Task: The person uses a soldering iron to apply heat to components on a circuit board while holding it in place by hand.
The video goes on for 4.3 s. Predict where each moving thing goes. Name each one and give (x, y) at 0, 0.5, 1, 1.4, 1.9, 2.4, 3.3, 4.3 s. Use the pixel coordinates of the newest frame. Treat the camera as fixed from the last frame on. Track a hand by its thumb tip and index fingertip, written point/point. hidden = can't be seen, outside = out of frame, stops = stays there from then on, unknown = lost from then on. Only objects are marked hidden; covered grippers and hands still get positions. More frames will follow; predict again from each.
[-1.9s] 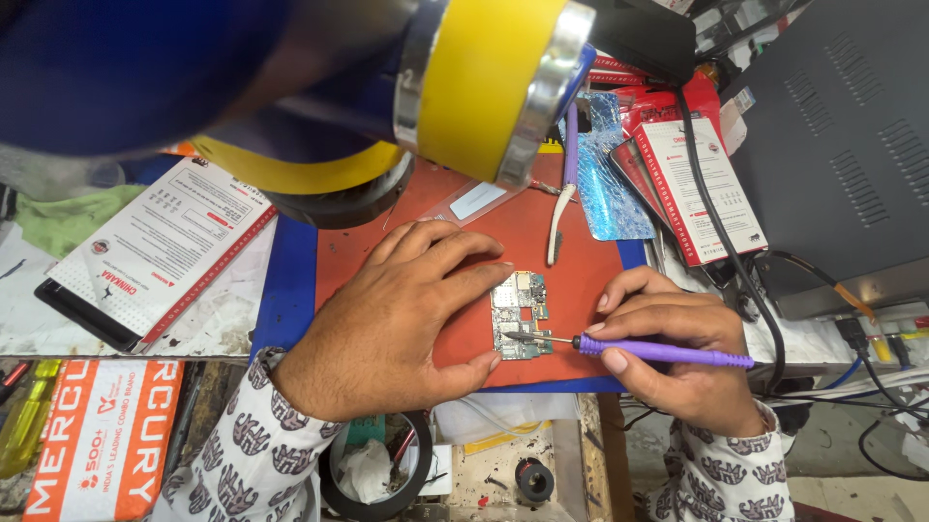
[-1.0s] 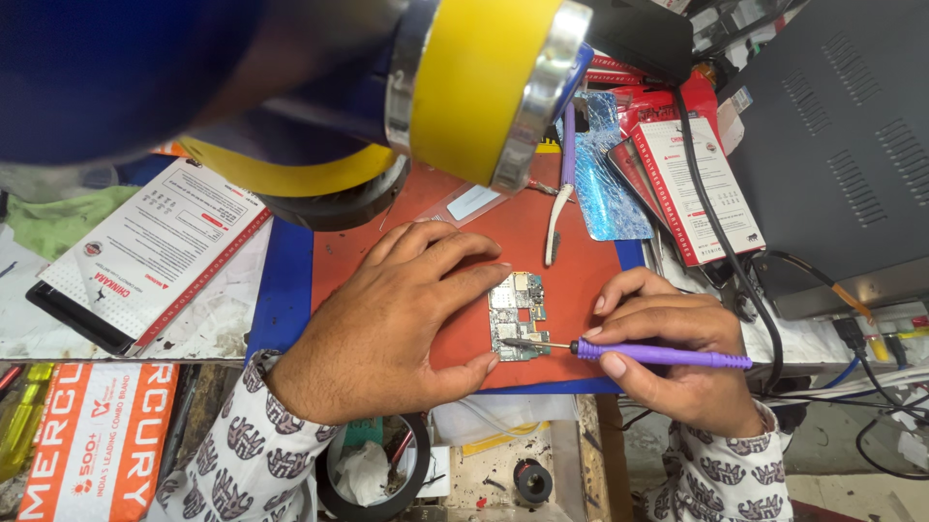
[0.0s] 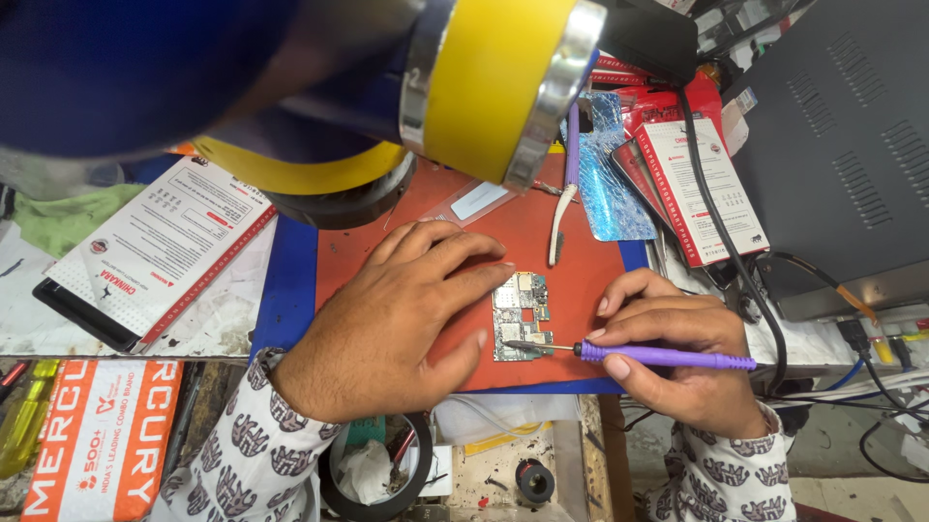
left hand: (479, 343)/(503, 271) (457, 328)/(500, 273) stops

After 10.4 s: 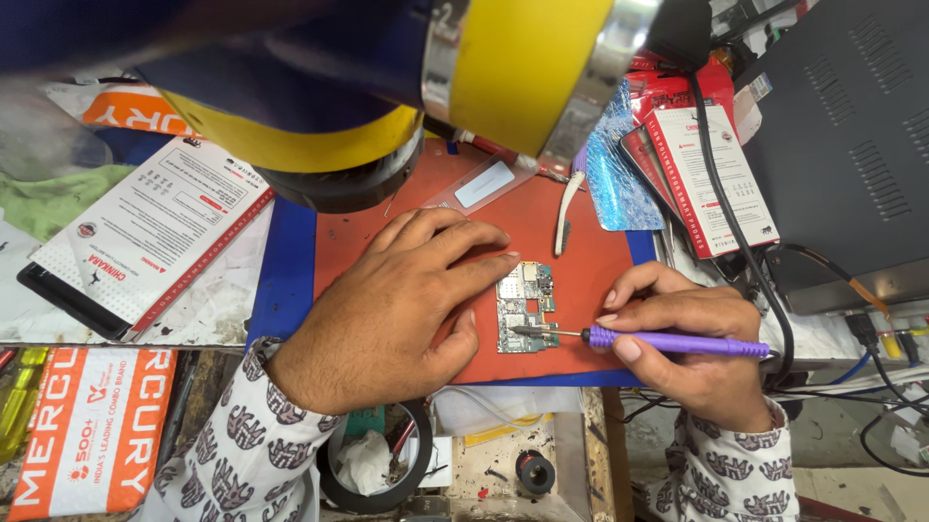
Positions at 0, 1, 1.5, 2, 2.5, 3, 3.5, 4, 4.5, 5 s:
purple-handled soldering tool: (643, 341) (644, 340) (643, 337) (643, 340) (679, 331) (681, 330) (657, 359) (648, 378) (652, 380) (647, 371)
left hand: (463, 321)/(504, 263) (464, 323)/(506, 261) (465, 327)/(507, 262) (467, 325)/(509, 259) (487, 341)/(520, 272) (506, 362)/(513, 259) stops
right hand: (614, 339)/(606, 319) (616, 339)/(607, 317) (614, 340)/(607, 321) (617, 343)/(608, 321) (679, 331)/(656, 308) (663, 325)/(658, 303) (628, 349)/(628, 319) (622, 371)/(618, 339) (620, 370)/(620, 339) (615, 362)/(617, 333)

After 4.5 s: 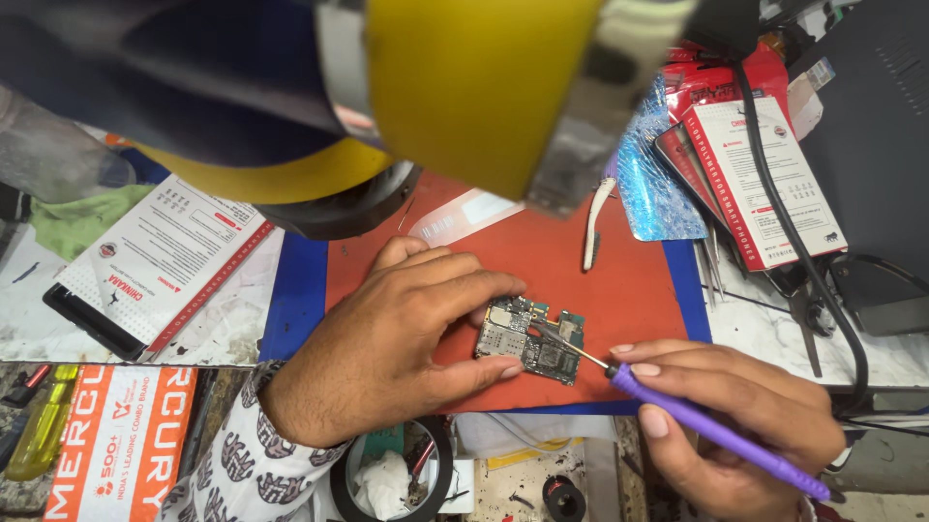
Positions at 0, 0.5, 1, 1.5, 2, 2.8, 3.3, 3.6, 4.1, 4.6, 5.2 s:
purple-handled soldering tool: (679, 412) (674, 401) (678, 403) (686, 402) (682, 403) (678, 400) (674, 403) (675, 401) (696, 403) (666, 367) (618, 327)
small phone circuit board: (530, 341) (532, 341) (539, 340) (543, 338) (540, 341) (539, 338) (538, 339) (538, 337) (531, 327) (517, 326) (521, 339)
left hand: (513, 376)/(519, 294) (511, 380)/(521, 296) (518, 372)/(531, 288) (522, 371)/(532, 292) (518, 372)/(527, 290) (522, 371)/(529, 287) (522, 373)/(530, 289) (522, 371)/(526, 289) (515, 368)/(508, 290) (507, 371)/(488, 297) (506, 383)/(482, 309)
right hand: (643, 397)/(643, 363) (638, 387)/(639, 357) (641, 392)/(639, 361) (647, 394)/(648, 362) (644, 396)/(646, 361) (638, 391)/(641, 356) (636, 391)/(637, 359) (641, 389)/(639, 355) (663, 392)/(654, 348) (629, 328)/(644, 300) (611, 309)/(622, 287)

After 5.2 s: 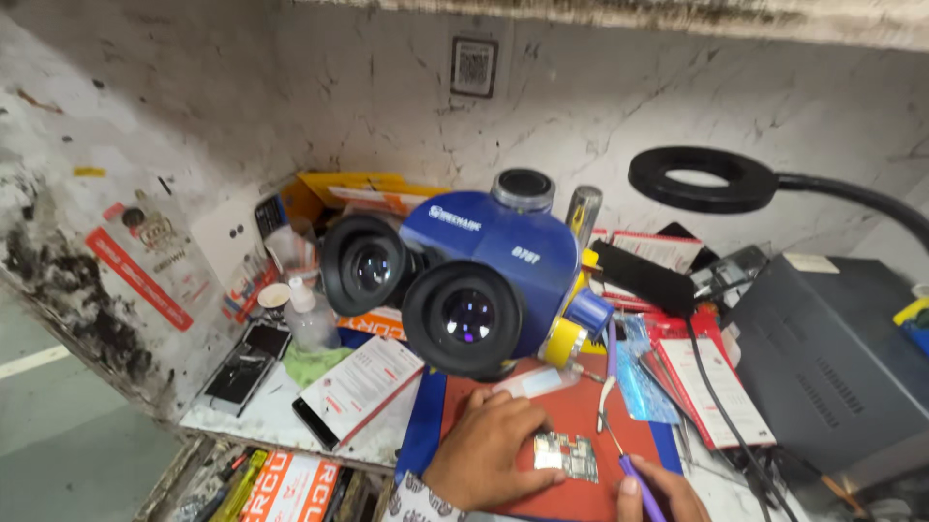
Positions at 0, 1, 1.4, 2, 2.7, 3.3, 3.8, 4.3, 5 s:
purple-handled soldering tool: (633, 476) (640, 520) (637, 516) (636, 516) (606, 497) outside stops
small phone circuit board: (566, 457) (572, 444) (573, 444) (570, 446) (541, 443) (588, 459) stops
left hand: (558, 485)/(543, 436) (553, 466)/(560, 408) (555, 465)/(561, 415) (554, 466)/(562, 420) (517, 470)/(525, 420) (568, 482)/(565, 432) stops
right hand: (626, 461)/(633, 445) (616, 496)/(620, 477) (609, 489)/(614, 471) (611, 493)/(614, 475) (587, 481)/(589, 465) (632, 507)/(634, 489) stops

